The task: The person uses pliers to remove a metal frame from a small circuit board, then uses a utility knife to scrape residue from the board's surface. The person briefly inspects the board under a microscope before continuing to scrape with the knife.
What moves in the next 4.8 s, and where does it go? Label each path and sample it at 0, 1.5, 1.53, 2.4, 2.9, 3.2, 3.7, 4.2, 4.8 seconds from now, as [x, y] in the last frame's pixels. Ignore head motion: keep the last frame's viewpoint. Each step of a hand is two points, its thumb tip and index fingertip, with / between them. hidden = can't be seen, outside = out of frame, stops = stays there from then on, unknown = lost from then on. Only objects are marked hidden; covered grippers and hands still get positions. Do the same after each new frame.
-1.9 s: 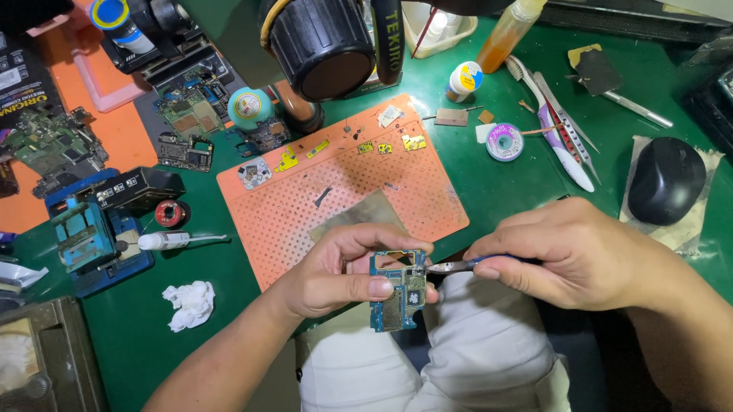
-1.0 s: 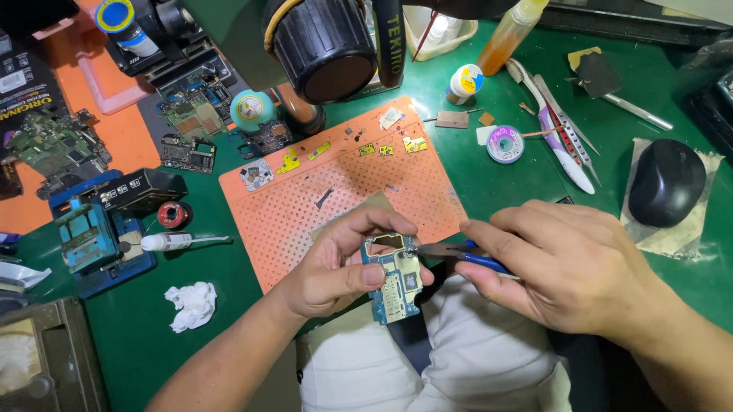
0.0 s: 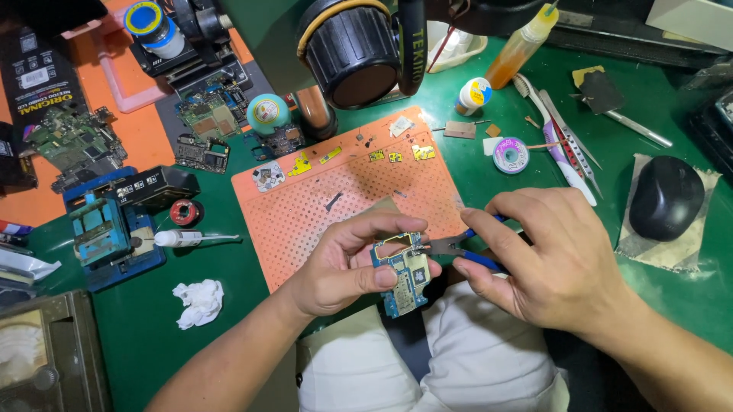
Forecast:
small blue circuit board: [401, 275] [399, 273] [400, 273] [393, 272] [411, 262] [405, 255] [405, 252] [403, 249] [395, 265]
blue-handled cutting pliers: [460, 246] [469, 247] [468, 247] [461, 244] [459, 251] [449, 255] [446, 264] [449, 267] [474, 238]
left hand: [394, 277]/[419, 227] [382, 264]/[420, 224] [383, 265]/[420, 225] [381, 261]/[417, 226] [417, 298]/[388, 211] [423, 277]/[383, 240] [399, 243]/[397, 254] [398, 242]/[400, 258] [381, 257]/[399, 218]
right hand: [459, 264]/[471, 213] [464, 263]/[475, 218] [463, 263]/[474, 218] [458, 261]/[470, 218] [465, 272]/[462, 219] [453, 275]/[458, 227] [448, 285]/[454, 243] [454, 285]/[456, 260] [477, 254]/[488, 208]

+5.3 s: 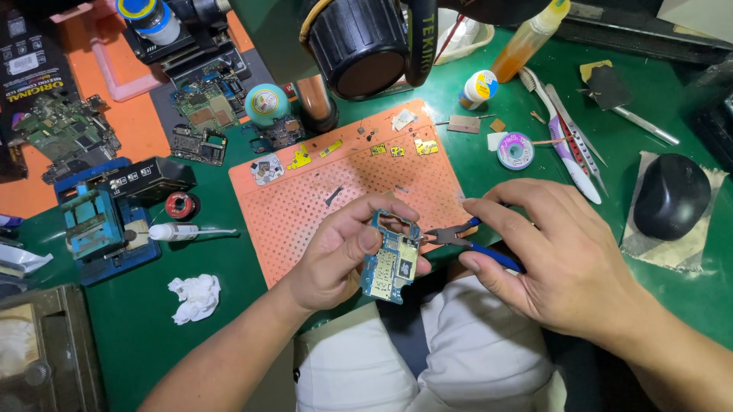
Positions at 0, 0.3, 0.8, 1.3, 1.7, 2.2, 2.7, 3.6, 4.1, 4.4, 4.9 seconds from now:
small blue circuit board: [391, 259] [393, 260] [394, 262] [399, 246] [388, 234] [409, 228] [417, 232] [413, 220] [408, 217] [406, 217] [379, 188]
blue-handled cutting pliers: [463, 238] [459, 244] [459, 248] [460, 248] [455, 260] [448, 254] [446, 259] [440, 240] [432, 243] [432, 242] [502, 180]
left hand: [374, 237]/[410, 216] [382, 238]/[416, 226] [387, 243]/[414, 227] [421, 278]/[388, 212] [400, 280]/[365, 172] [384, 240]/[414, 179] [395, 246]/[425, 189] [396, 228]/[415, 184] [410, 235]/[415, 193] [409, 236]/[413, 189] [367, 189]/[371, 143]
right hand: [466, 255]/[472, 205] [460, 263]/[464, 211] [455, 261]/[464, 226] [460, 261]/[454, 242] [457, 275]/[446, 250] [446, 274]/[457, 220] [443, 276]/[456, 231] [441, 253]/[452, 219] [421, 254]/[446, 232] [420, 254]/[439, 227] [490, 180]/[535, 185]

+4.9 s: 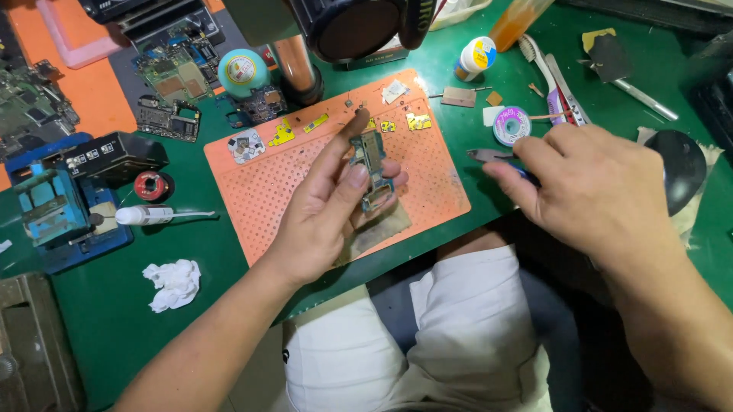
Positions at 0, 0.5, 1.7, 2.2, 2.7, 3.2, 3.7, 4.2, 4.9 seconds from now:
small blue circuit board: [371, 169] [375, 181] [385, 205] [402, 223] [364, 211] [371, 225] [376, 228] [370, 220] [376, 228]
blue-handled cutting pliers: [502, 160] [524, 144] [495, 140] [471, 209] [441, 224] [433, 231] [434, 233] [430, 244] [435, 238]
left hand: [358, 170]/[362, 120] [382, 219]/[365, 152] [392, 242]/[367, 189] [410, 264]/[386, 205] [396, 238]/[342, 194] [400, 250]/[356, 212] [406, 247]/[362, 217] [394, 244]/[355, 196] [402, 246]/[364, 209]
right hand: [489, 160]/[536, 166] [547, 176]/[498, 157] [501, 159]/[504, 126] [447, 228]/[449, 217] [453, 247]/[435, 203] [437, 252]/[427, 210] [437, 253]/[424, 220] [445, 258]/[413, 245] [435, 255]/[423, 222]

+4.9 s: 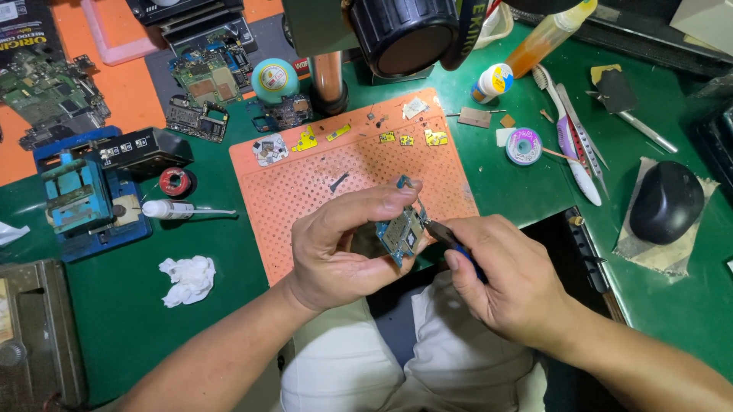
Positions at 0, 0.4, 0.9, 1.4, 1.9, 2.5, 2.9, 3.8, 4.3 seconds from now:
small blue circuit board: [402, 229] [401, 226] [400, 228] [399, 234] [404, 232] [425, 207] [421, 205] [428, 220] [432, 222]
blue-handled cutting pliers: [454, 243] [449, 250] [458, 256] [455, 253] [453, 269] [451, 260] [440, 253] [443, 264] [446, 266]
left hand: [424, 248]/[394, 209] [420, 243]/[397, 190] [422, 253]/[395, 197] [422, 254]/[391, 217] [420, 250]/[403, 184] [412, 257]/[417, 173] [418, 235]/[422, 234] [421, 248]/[421, 258] [416, 241]/[396, 265]
right hand: [453, 259]/[442, 227] [461, 265]/[440, 240] [459, 272]/[441, 237] [453, 269]/[449, 239] [458, 285]/[445, 257] [463, 283]/[448, 231] [448, 276]/[435, 224] [476, 295]/[436, 244] [472, 294]/[440, 247]

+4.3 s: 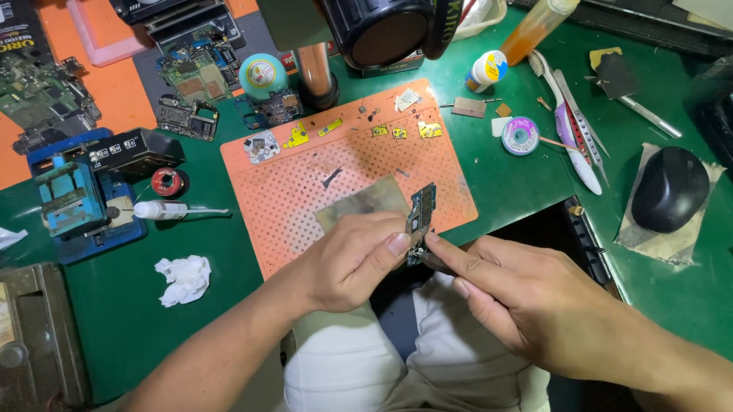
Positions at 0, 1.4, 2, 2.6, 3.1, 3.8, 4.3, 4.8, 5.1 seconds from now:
small blue circuit board: [420, 217] [428, 215] [431, 209] [441, 227] [429, 210] [433, 232] [434, 235] [428, 234] [428, 235]
blue-handled cutting pliers: [436, 262] [444, 261] [460, 267] [451, 261] [484, 245] [494, 203] [495, 215] [544, 182] [529, 167]
left hand: [403, 238]/[386, 262] [405, 243]/[380, 261] [416, 249]/[401, 255] [417, 253]/[392, 265] [394, 223]/[381, 252] [396, 244]/[390, 271] [405, 251]/[382, 266] [398, 246]/[374, 261] [394, 248]/[377, 263]
right hand: [464, 290]/[430, 243] [469, 292]/[434, 241] [462, 288]/[445, 224] [475, 289]/[447, 231] [512, 279]/[479, 223] [464, 224]/[466, 190] [462, 232]/[469, 196] [539, 195]/[547, 165] [533, 195]/[533, 134]

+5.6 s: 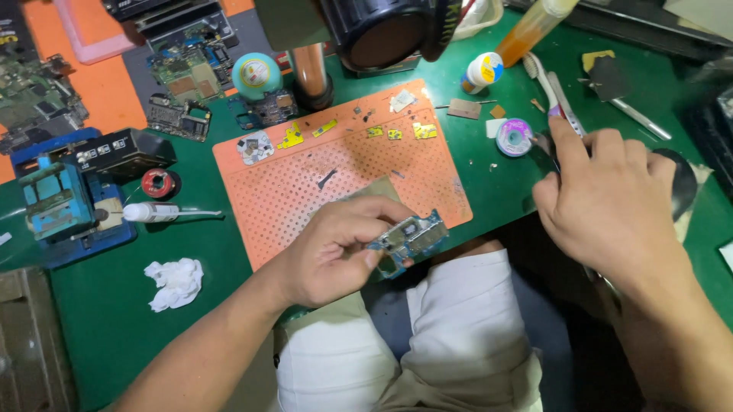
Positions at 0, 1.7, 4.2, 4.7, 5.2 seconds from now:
small blue circuit board: [408, 243] [398, 182] [442, 226] [427, 133] [445, 128]
blue-handled cutting pliers: [547, 147] [604, 127] stops
cream and black magnifier loupe: hidden hidden hidden [580, 270] [599, 281]
left hand: [382, 248]/[407, 264] [394, 212]/[395, 175] [433, 272]/[493, 144] [436, 192]/outside [437, 183]/[472, 1]
right hand: [553, 181]/[559, 118] [672, 221]/[668, 192] unknown

